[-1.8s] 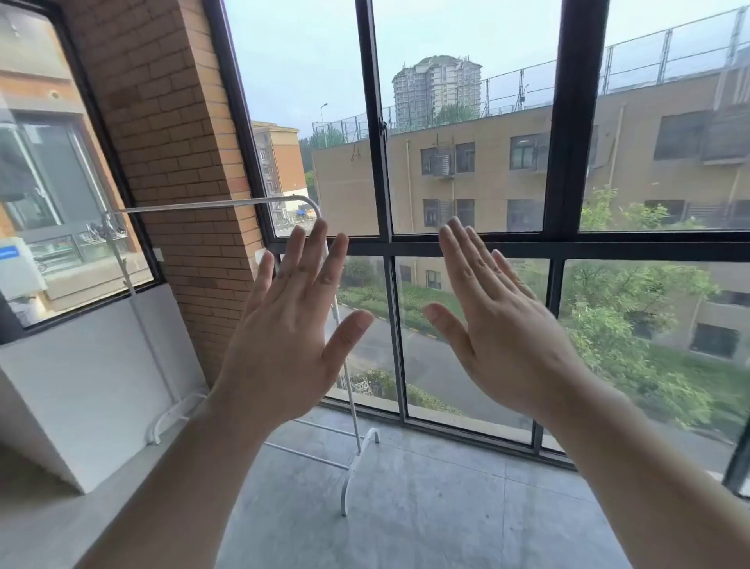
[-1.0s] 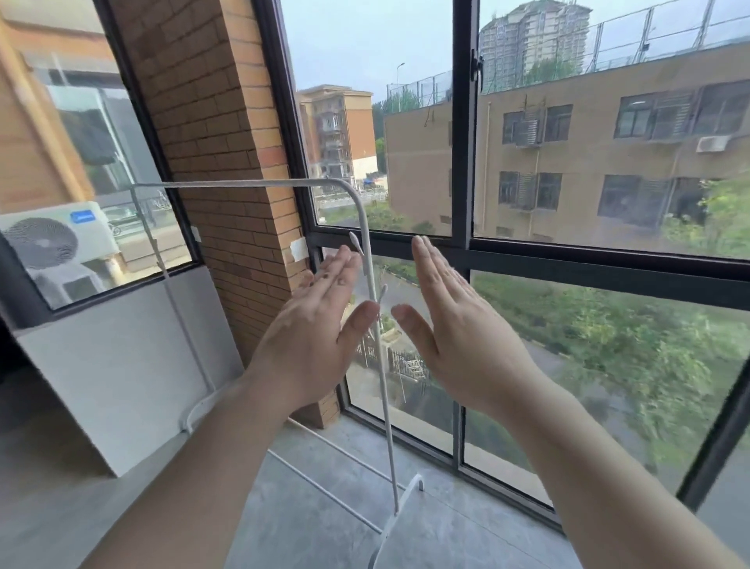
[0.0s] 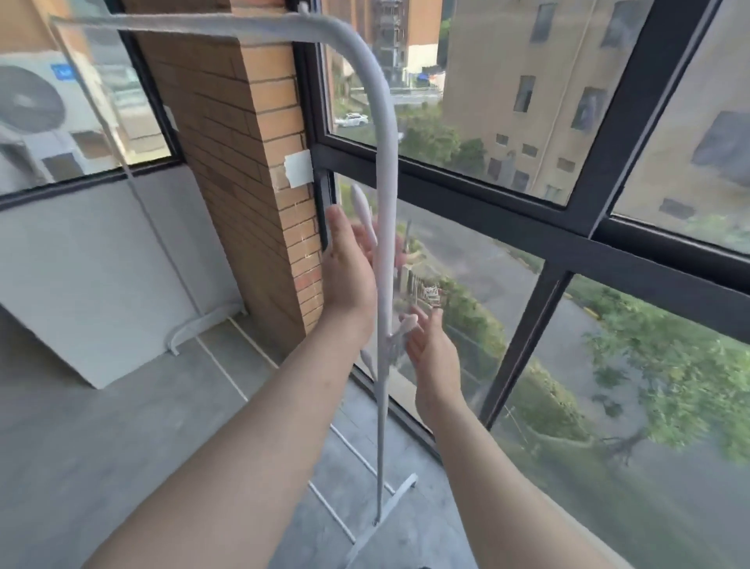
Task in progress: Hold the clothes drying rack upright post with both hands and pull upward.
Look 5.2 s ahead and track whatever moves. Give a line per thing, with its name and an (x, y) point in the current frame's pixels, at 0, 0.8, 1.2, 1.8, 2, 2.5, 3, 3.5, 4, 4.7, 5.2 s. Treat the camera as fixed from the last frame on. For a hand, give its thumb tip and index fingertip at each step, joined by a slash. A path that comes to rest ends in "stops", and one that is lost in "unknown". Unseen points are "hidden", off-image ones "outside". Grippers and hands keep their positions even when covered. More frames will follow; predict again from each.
white metal clothes drying rack: (384, 323) (386, 322) (385, 324) (393, 327) (396, 330) (419, 341) (439, 379) (491, 521) outside outside hidden
left hand: (332, 208)/(394, 235) (347, 220)/(395, 262) (348, 218)/(394, 265) (353, 219)/(406, 269) (356, 222)/(414, 272) (386, 223)/(443, 281) (406, 244)/(481, 312) (479, 373)/(590, 498) unknown
right hand: (431, 309)/(404, 306) (369, 353)/(369, 377) (370, 360)/(382, 373) (380, 363)/(390, 381) (385, 371)/(394, 387) (397, 385)/(407, 404) (402, 425)/(408, 424) (433, 542)/(442, 534) outside outside outside

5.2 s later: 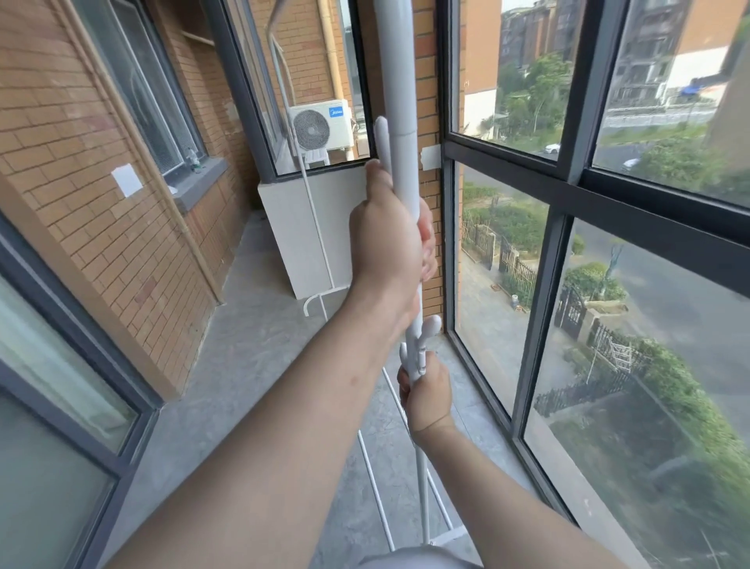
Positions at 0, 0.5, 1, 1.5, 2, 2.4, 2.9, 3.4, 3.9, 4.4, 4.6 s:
white metal clothes drying rack: (416, 323) (368, 434) outside outside hidden hidden hidden hidden hidden hidden hidden
left hand: (380, 166)/(417, 230) (289, 199)/(341, 315) (249, 288)/outside unknown
right hand: (397, 357)/(404, 365) (370, 438)/(361, 472) outside outside unknown

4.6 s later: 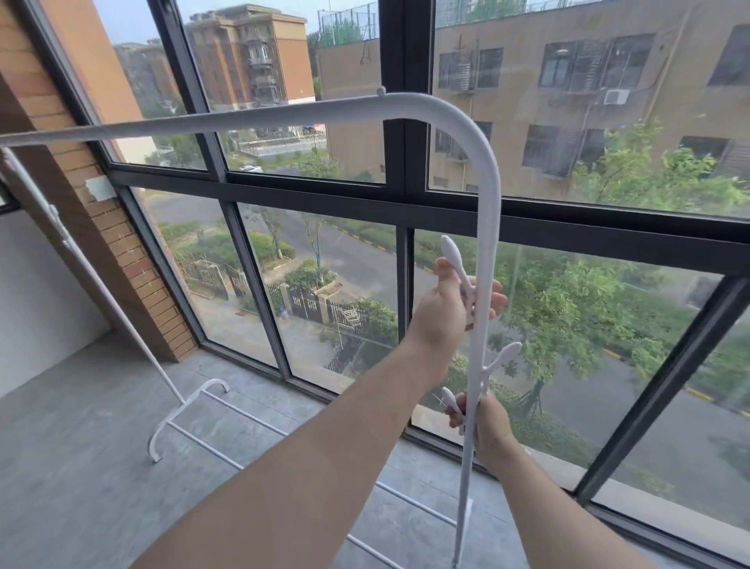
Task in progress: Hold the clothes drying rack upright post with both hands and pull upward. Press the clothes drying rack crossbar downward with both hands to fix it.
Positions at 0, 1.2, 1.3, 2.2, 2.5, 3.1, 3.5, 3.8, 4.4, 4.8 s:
white metal clothes drying rack: (478, 352) (265, 119) (258, 118) (138, 113) (79, 115) (37, 115) (20, 107) (13, 105) outside (7, 178)
left hand: (443, 259)/(499, 293) (232, 119)/(246, 119) (240, 120)/(248, 124) (78, 108)/(96, 110) (51, 114)/(71, 122) outside/(11, 122) outside/(6, 109) outside/(4, 106) outside (15, 150)/(22, 158)
right hand: (462, 407)/(453, 409) (380, 423)/(376, 427) (337, 337)/(337, 337) (188, 98)/(186, 103) (99, 87)/(94, 99) (41, 93)/(48, 106) (22, 103)/(28, 98) (9, 96)/(16, 96) outside outside

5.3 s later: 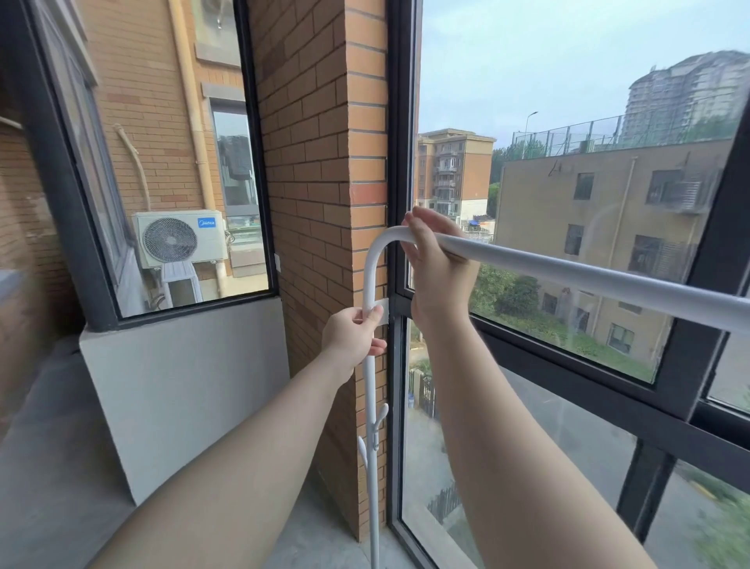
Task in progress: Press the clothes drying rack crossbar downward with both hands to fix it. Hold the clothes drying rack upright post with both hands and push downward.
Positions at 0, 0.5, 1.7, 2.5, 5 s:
white metal clothes drying rack: (370, 373) (370, 377) (372, 398) (377, 421) (355, 346)
left hand: (375, 304)/(373, 316) (375, 332)/(367, 320) (342, 370)/(356, 355) (385, 384)/(391, 386) unknown
right hand: (410, 219)/(409, 211) (387, 224)/(386, 234) (361, 269)/(373, 284) (375, 275)/(380, 297) (385, 311)/(381, 327)

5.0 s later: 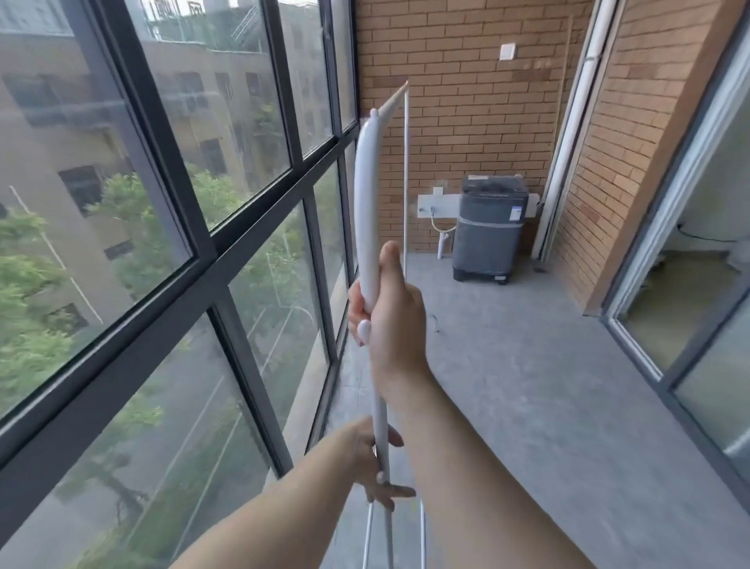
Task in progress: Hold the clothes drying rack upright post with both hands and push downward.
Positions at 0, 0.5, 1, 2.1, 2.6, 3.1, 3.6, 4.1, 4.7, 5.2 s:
white metal clothes drying rack: (377, 393) (380, 387) (382, 383) (375, 272) (368, 231) (380, 208) (373, 192) (369, 180) (374, 174) (371, 169)

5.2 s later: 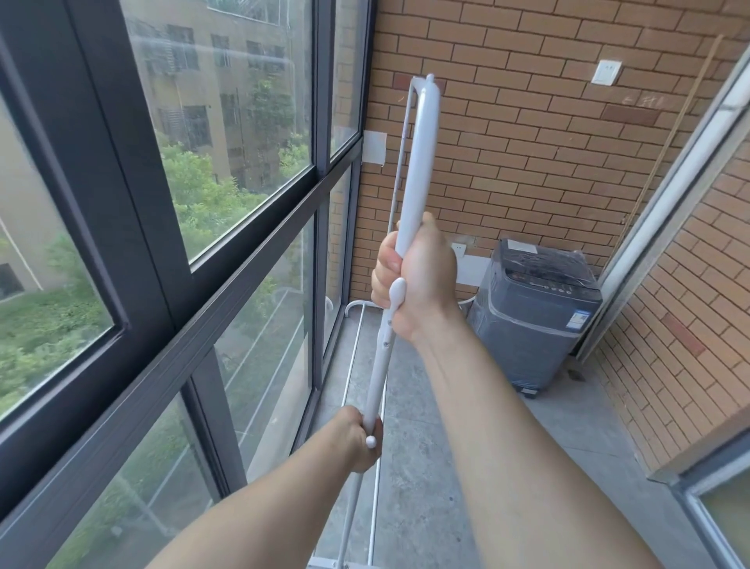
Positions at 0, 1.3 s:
white metal clothes drying rack: (383, 350) (372, 322)
left hand: (370, 420)/(377, 423) (364, 386)/(371, 382)
right hand: (406, 229)/(406, 262) (391, 213)/(391, 239)

